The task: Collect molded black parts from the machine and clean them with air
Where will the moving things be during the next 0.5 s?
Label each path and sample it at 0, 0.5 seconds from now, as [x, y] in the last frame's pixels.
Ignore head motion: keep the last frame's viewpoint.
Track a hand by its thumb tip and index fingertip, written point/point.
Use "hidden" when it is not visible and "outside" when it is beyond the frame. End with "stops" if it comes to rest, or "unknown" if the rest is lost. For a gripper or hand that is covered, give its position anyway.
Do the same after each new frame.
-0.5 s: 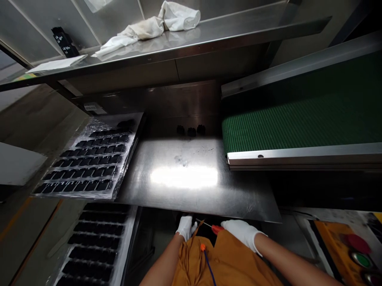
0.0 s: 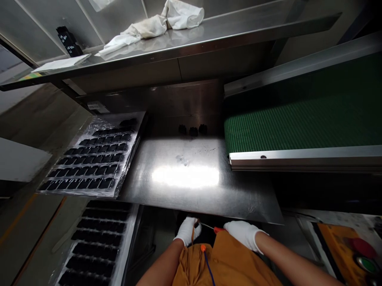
left hand: [197, 216]/[198, 217] [203, 231]/[202, 227]

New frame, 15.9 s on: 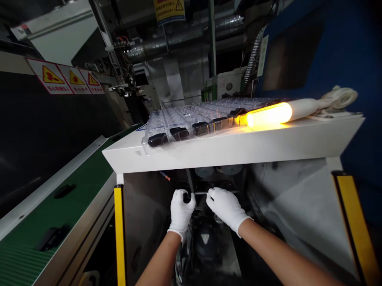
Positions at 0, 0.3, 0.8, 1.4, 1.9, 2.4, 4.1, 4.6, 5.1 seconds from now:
left hand: [191, 194]/[188, 196] [191, 194]/[188, 196] [193, 196]/[190, 198] [193, 195]/[193, 197] [171, 233]/[167, 222] outside unknown
right hand: [210, 194]/[210, 198] [210, 194]/[206, 192] [211, 193]/[209, 195] [212, 198]/[209, 198] [195, 196]/[196, 186] [181, 200]/[187, 206] unknown

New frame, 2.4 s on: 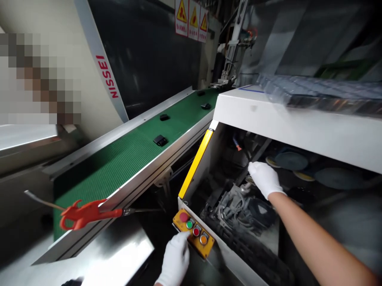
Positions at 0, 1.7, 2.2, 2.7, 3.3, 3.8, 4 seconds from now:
left hand: [183, 243]/[189, 232] outside outside unknown

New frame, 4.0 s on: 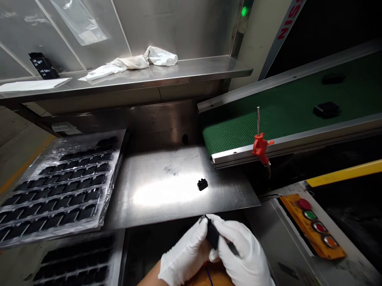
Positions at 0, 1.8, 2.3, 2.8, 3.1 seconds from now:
black molded part: [212, 233] [216, 219] [214, 222] [211, 223] [209, 223]
left hand: [205, 217]/[225, 228] [210, 204]/[222, 197] [198, 194]/[221, 197] [197, 197]/[218, 201] [196, 196]/[221, 206]
right hand: [223, 236]/[214, 224] [227, 232]/[222, 216] [226, 230]/[223, 212] [222, 224]/[220, 217] [225, 218]/[219, 217]

